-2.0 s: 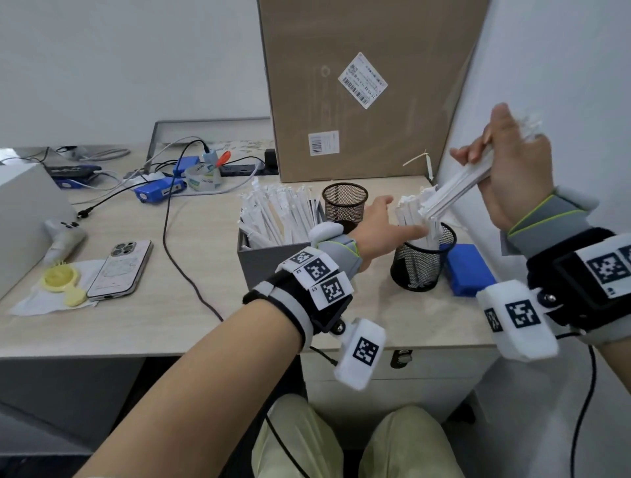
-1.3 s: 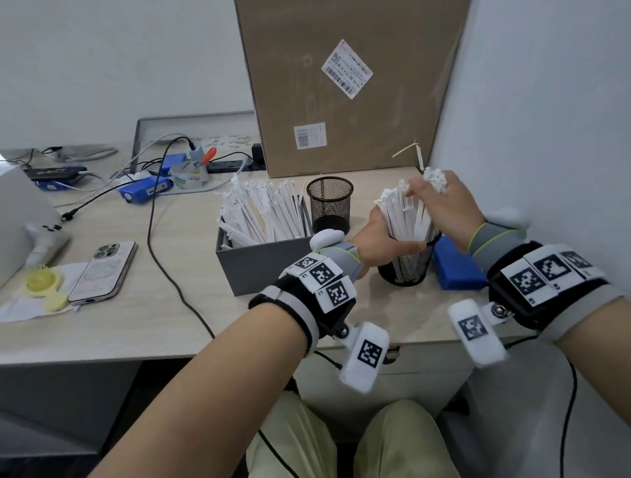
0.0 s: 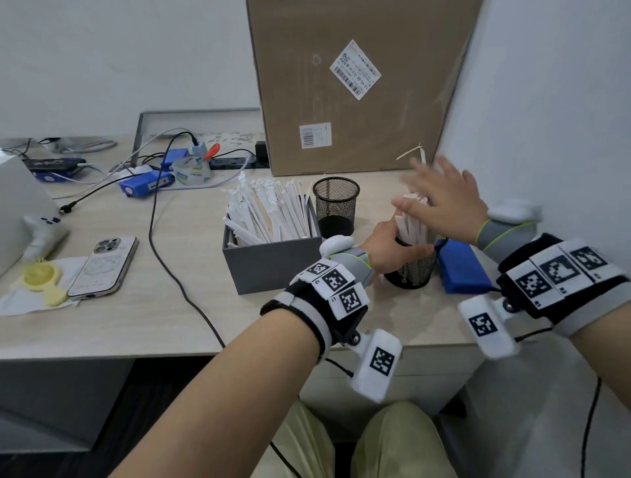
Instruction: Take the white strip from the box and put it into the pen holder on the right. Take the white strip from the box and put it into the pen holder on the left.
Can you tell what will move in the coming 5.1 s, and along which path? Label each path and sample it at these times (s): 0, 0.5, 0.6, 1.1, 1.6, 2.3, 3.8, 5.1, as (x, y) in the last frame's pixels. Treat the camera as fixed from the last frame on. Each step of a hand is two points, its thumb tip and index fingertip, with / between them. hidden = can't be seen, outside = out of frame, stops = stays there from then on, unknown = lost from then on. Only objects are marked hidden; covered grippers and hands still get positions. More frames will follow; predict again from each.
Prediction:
bunch of white paper-wrapped strips: hidden hidden hidden hidden hidden (269, 200) (254, 192) (237, 173)
left hand: (429, 248)/(410, 227) (438, 246)/(373, 202) (427, 224)/(362, 192) (245, 193)/(225, 172) (268, 221)/(247, 212) (288, 206)/(270, 204) (258, 191)/(256, 186) (240, 154)/(233, 152)
right hand: (391, 196)/(400, 169) (425, 157)/(415, 154) (419, 154)/(408, 156) (300, 195)/(304, 174) (292, 221)/(305, 199) (292, 222)/(296, 197) (284, 221)/(285, 193) (273, 220)/(284, 202)

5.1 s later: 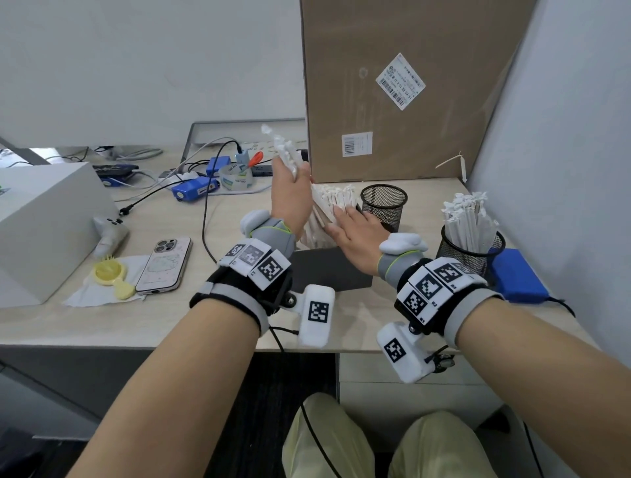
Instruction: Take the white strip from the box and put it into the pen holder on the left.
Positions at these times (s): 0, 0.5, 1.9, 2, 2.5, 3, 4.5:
bunch of white paper-wrapped strips: (299, 179) (290, 169) (298, 170) (291, 171) (294, 179) (304, 181) (346, 164)
left hand: (303, 162)/(297, 159) (290, 142)/(285, 143) (327, 164)/(333, 168) (314, 157)/(320, 160) (319, 163)/(319, 166) (332, 167)/(327, 172) (374, 170)/(366, 165)
right hand: (328, 224)/(335, 208) (317, 224)/(343, 196) (323, 205)/(330, 185) (325, 204)/(336, 188) (367, 178)/(330, 183) (368, 189)/(337, 193) (306, 105)/(318, 132)

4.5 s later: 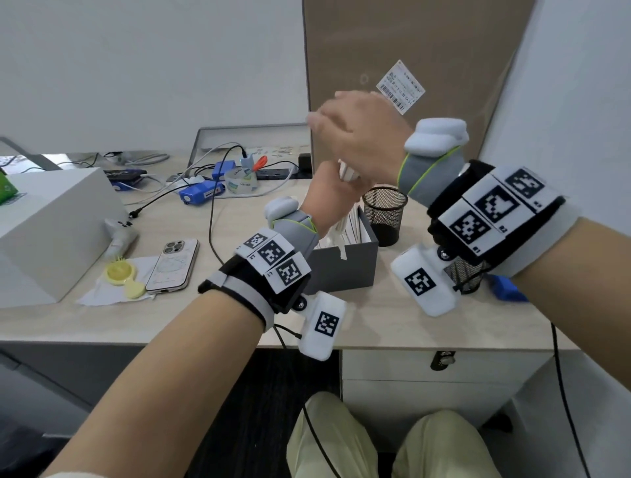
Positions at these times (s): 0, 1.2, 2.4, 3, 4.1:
bunch of white paper-wrapped strips: (346, 168) (306, 184) (308, 191) (307, 189) (336, 205)
left hand: (374, 173)/(366, 168) (314, 155)/(313, 161) (315, 168)/(313, 174) (311, 165)/(312, 173) (339, 162)/(347, 182)
right hand: (308, 112)/(319, 137) (339, 205)/(342, 201) (346, 212)/(353, 222) (348, 206)/(354, 208) (364, 172)/(364, 173)

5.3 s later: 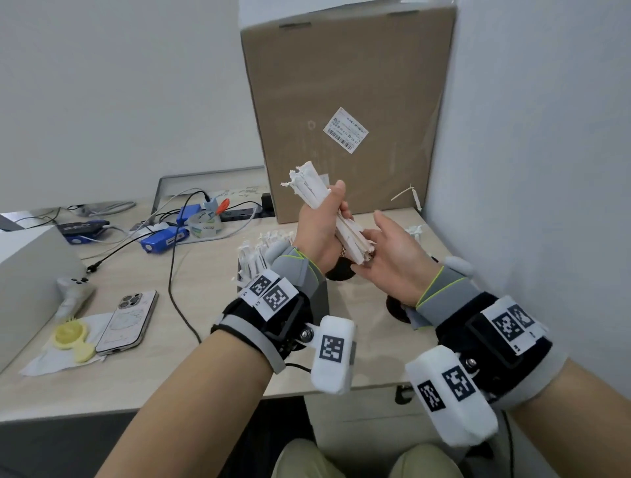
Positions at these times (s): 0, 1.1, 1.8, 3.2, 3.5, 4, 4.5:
bunch of white paper-wrapped strips: (330, 214) (414, 231) (422, 248) (415, 259) (415, 257) (417, 253) hidden
left hand: (343, 186)/(338, 195) (431, 215)/(430, 228) (436, 242)/(429, 220) (429, 253)/(386, 228) (431, 255)/(388, 228) (441, 251)/(412, 220) (444, 263)/(416, 232)
right hand: (371, 213)/(342, 229) (434, 198)/(444, 181) (409, 207)/(401, 209) (438, 258)/(432, 255) (440, 246)/(436, 256) (437, 258)/(409, 237) (411, 236)/(411, 218)

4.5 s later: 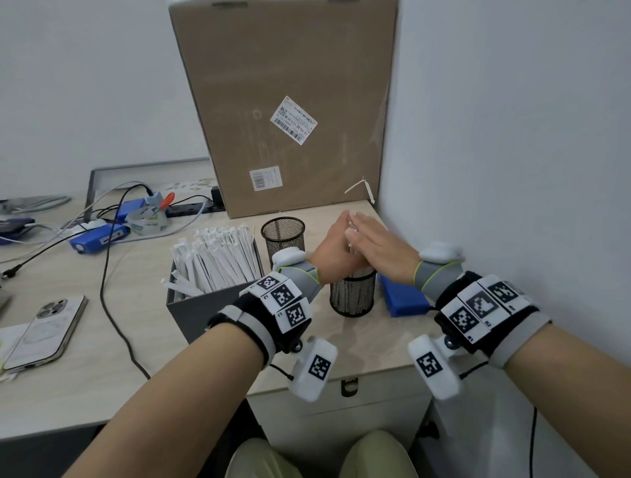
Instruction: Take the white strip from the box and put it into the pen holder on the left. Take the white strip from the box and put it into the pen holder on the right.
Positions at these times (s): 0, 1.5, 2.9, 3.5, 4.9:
bunch of white paper-wrapped strips: hidden hidden (188, 213) (296, 187) (367, 226)
left hand: (381, 256)/(357, 225) (247, 262)/(227, 268) (193, 182)/(206, 188) (312, 161)/(324, 163) (363, 197)/(354, 171)
right hand: (349, 230)/(352, 211) (266, 262)/(266, 269) (221, 218)/(226, 210) (286, 206)/(273, 177) (347, 228)/(347, 230)

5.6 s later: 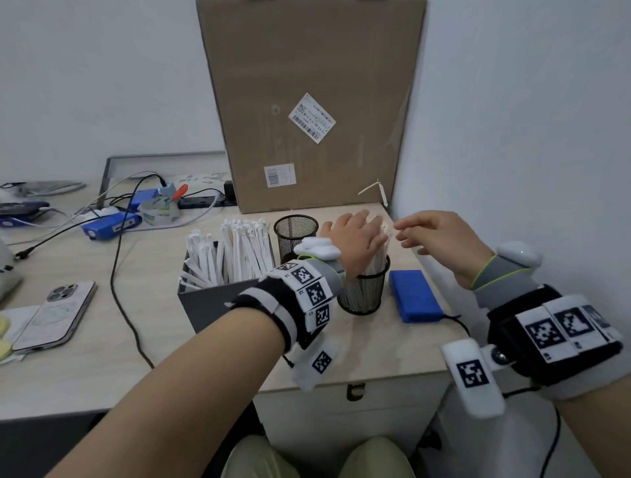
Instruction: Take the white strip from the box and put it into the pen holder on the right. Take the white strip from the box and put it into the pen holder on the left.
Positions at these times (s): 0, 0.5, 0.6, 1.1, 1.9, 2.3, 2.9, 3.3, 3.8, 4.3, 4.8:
bunch of white paper-wrapped strips: hidden hidden hidden hidden hidden hidden hidden (207, 231) (196, 232) (192, 178) (240, 185)
black mesh pen holder: (296, 235) (296, 235) (296, 235) (296, 235) (294, 238) (272, 274) (269, 290) stops
left hand: (384, 234)/(379, 216) (233, 226)/(218, 209) (199, 244)/(175, 228) (179, 270)/(183, 271) (186, 239)/(180, 222) (241, 238)/(200, 229) (241, 235)/(219, 240) (224, 231)/(212, 226) (202, 207)/(208, 218) (190, 143)/(187, 150) (254, 165)/(251, 169)
right hand: (405, 230)/(392, 225) (304, 259)/(304, 272) (290, 267)/(291, 283) (268, 254)/(264, 266) (297, 234)/(302, 231) (283, 271)/(280, 273) (280, 290)/(276, 287) (279, 289)/(274, 288) (259, 286)/(270, 272) (260, 193)/(249, 220) (304, 194)/(293, 217)

